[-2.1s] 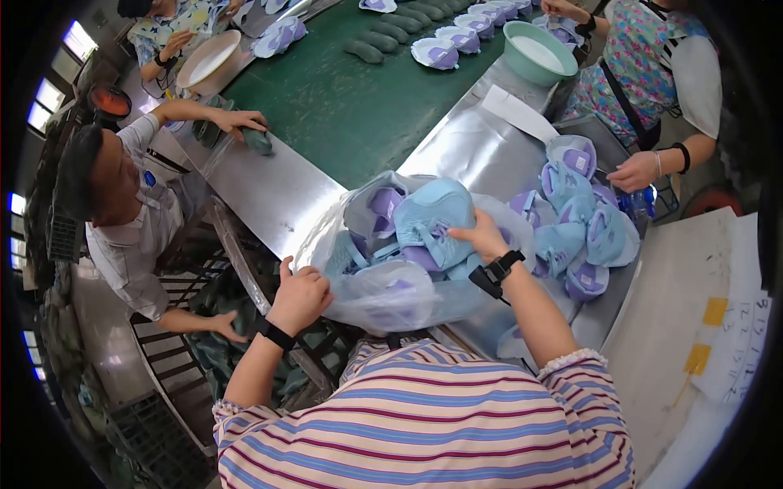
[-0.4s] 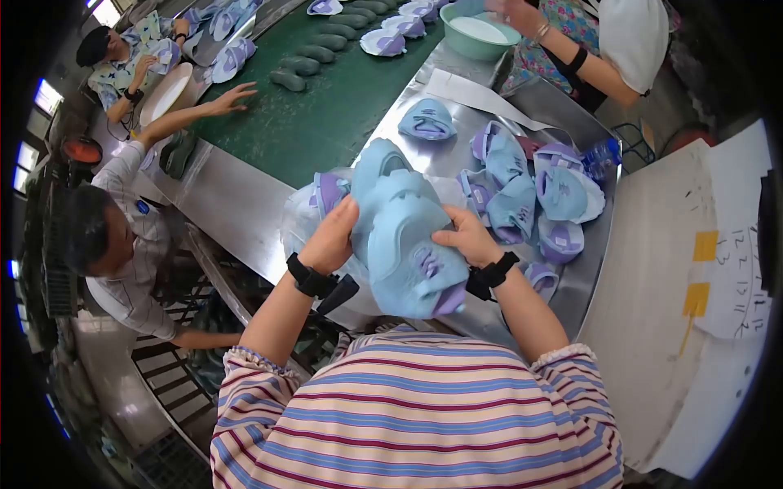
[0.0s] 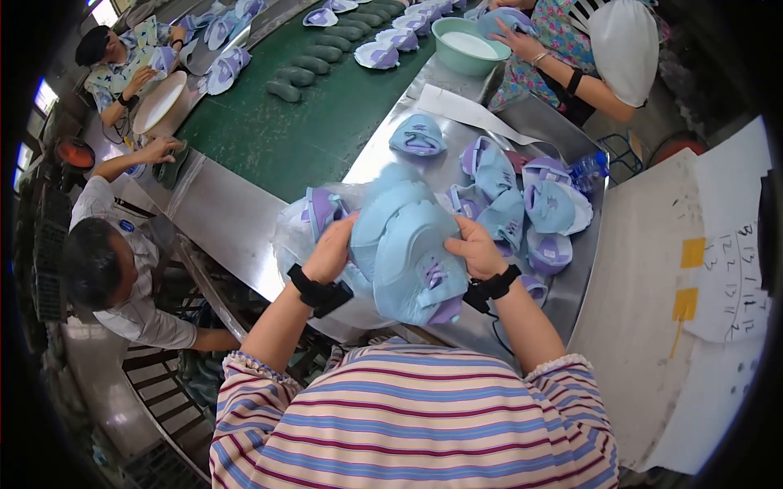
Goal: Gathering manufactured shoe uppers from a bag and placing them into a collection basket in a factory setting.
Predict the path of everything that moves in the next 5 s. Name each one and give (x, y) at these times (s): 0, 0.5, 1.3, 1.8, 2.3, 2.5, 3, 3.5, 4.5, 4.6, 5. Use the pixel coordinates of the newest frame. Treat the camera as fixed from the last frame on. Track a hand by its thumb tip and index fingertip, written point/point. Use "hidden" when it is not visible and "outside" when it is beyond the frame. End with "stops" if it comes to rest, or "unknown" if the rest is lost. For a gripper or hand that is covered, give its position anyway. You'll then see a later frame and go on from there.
clear plastic bag: (312, 251) (312, 251) (360, 250) (357, 240) (356, 243) (356, 243) (356, 243) (356, 243) (356, 243) (356, 243) (324, 253)
stack of blue shoe uppers: (406, 251) (308, 169) (221, 56) (221, 56) hidden hidden hidden hidden hidden hidden hidden
blue and purple shoe upper: hidden (542, 209) (521, 222) stops
blue and purple shoe upper: (322, 210) (322, 210) (322, 210) (322, 210) (311, 213) (319, 218) (333, 189) (333, 211) hidden hidden hidden
bunch of blue shoe uppers: hidden (363, 223) (363, 223) (358, 225) (357, 214) (397, 189) (465, 224) (404, 191) (201, 92) stops
stack of blue shoe uppers: hidden hidden hidden hidden hidden hidden (366, 257) (366, 257) (366, 257) (366, 257) (307, 267)
left hand: (362, 229)/(369, 206) (282, 163)/(292, 165) (339, 228)/(350, 202) (297, 204)/(296, 189) (339, 198)/(319, 191) (335, 203)/(313, 186) (319, 229)/(322, 191) (325, 207)/(348, 201) (322, 222)/(330, 204) (332, 279)/(334, 254) (276, 313)/(269, 308)
right hand: (445, 243)/(433, 218) (554, 225)/(549, 222) (398, 254)/(390, 237) (365, 238)/(370, 221) (366, 235)/(349, 193) (440, 173)/(415, 165) (525, 230)/(498, 209) (457, 229)/(436, 205) (418, 236)/(414, 225) (391, 268)/(383, 255) (339, 273)/(320, 252)

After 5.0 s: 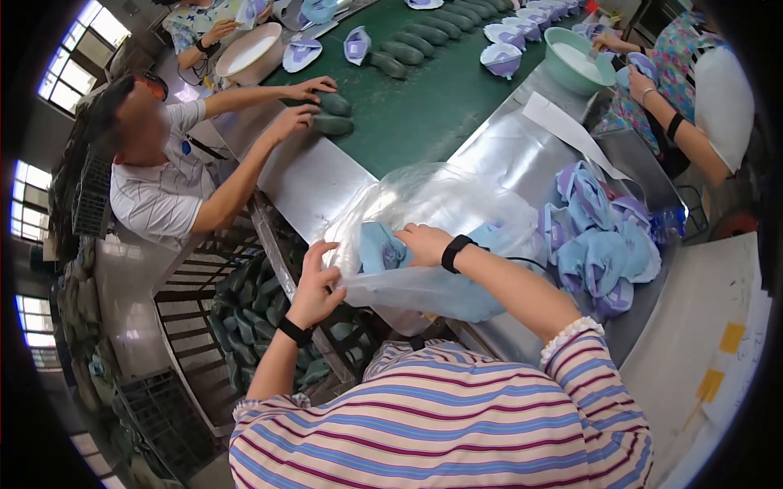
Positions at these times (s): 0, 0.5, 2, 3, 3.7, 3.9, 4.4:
clear plastic bag: (434, 244) (452, 249) (443, 294) stops
stack of blue shoe uppers: (383, 248) (413, 250) (515, 302) (529, 291) (545, 251) (513, 232) (453, 145)
blue and purple shoe upper: hidden hidden (457, 261) (449, 206) (492, 199) (508, 162) (578, 185)
left hand: (342, 289)/(336, 282) (374, 288)/(384, 278) (440, 261)/(450, 227) (425, 195)/(431, 175) (467, 199)/(478, 194) (477, 188)/(487, 190) (425, 144)/(431, 145)
right hand: (414, 262)/(399, 236) (432, 265)/(403, 236) (533, 302)/(541, 285) (569, 288)/(559, 251) (574, 246)/(567, 220) (539, 231)/(535, 212) (597, 202)/(592, 197)

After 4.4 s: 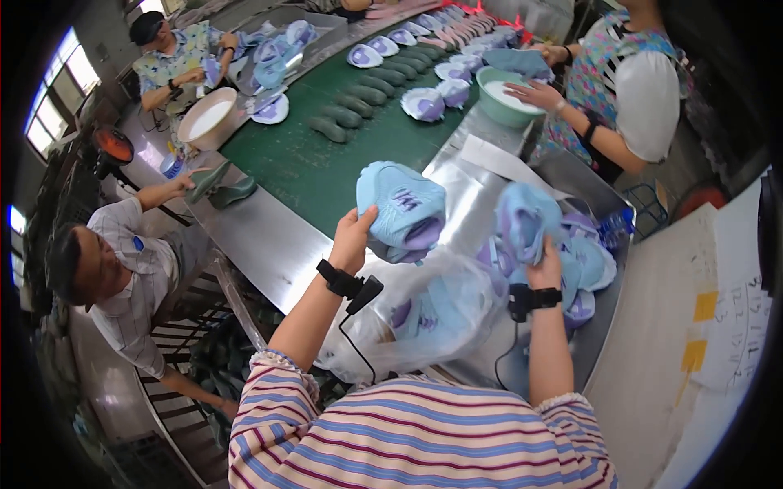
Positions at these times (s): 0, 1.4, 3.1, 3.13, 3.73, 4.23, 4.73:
clear plastic bag: (416, 312) (441, 314) (447, 353) stops
stack of blue shoe uppers: (401, 210) (306, 108) (306, 108) (306, 108) (306, 108) hidden hidden
blue and purple shoe upper: (526, 222) (541, 244) hidden hidden hidden hidden hidden
stack of blue shoe uppers: (450, 306) (450, 306) (524, 254) (526, 259) (513, 275) (418, 222) (431, 231)
blue and purple shoe upper: hidden (427, 323) (401, 295) (396, 288) (441, 280) (510, 312) (510, 261)
left hand: (377, 209)/(383, 209) (412, 331)/(406, 310) (389, 308)/(383, 299) (382, 298)/(374, 287) (457, 301)/(461, 259) (393, 229)/(390, 219) (397, 233)/(399, 224)
right hand: (545, 235)/(540, 231) (508, 323)/(518, 295) (534, 259)/(533, 245) (535, 262)/(534, 246) (515, 255)/(516, 240) (532, 300)/(529, 282) (548, 250)/(540, 225)

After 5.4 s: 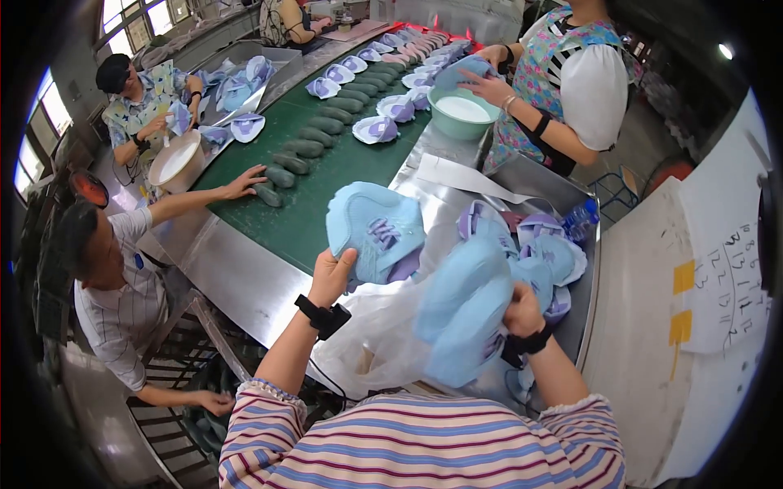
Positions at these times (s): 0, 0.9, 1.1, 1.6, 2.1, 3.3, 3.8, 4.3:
clear plastic bag: (373, 336) (373, 336) (373, 336) (373, 336) (373, 336) (357, 384) outside hidden
stack of blue shoe uppers: (377, 230) (387, 257) (420, 296) (386, 306) (199, 144) (246, 176) (246, 176) hidden
blue and purple shoe upper: (465, 308) (557, 269) (439, 299) hidden hidden hidden hidden hidden
left hand: (352, 249)/(363, 249) (363, 261)/(374, 261) (401, 276)/(410, 279) (389, 295)/(384, 283) (260, 200)/(251, 190) (352, 392)/(360, 373) outside/(480, 467) outside
right hand: (495, 308)/(489, 290) (566, 248)/(552, 241) (463, 265)/(454, 268) (415, 277)/(414, 270) (435, 323)/(436, 288) (384, 424)/(351, 392) outside/(485, 478) unknown

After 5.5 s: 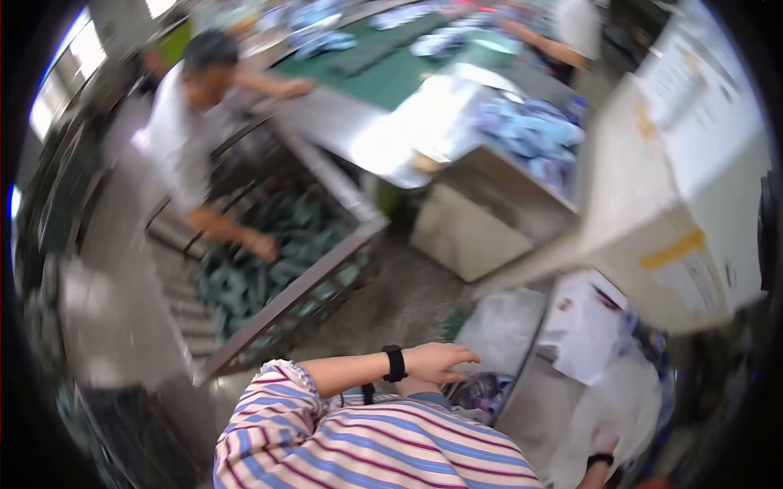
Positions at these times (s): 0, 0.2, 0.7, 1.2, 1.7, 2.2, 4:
clear plastic bag: (612, 422) (567, 475) outside outside outside outside hidden
tied bag of shoe uppers: hidden hidden outside outside outside outside (420, 108)
left hand: (462, 382)/(481, 365) (383, 399)/(389, 385) (319, 473)/(317, 470) (329, 479)/(329, 479) outside outside (405, 95)/(407, 98)
right hand: (605, 423)/(613, 418) (550, 414)/(554, 408) (401, 340)/(406, 328) (327, 323)/(333, 311) (267, 293)/(273, 283) (276, 292)/(281, 285) (499, 115)/(492, 97)

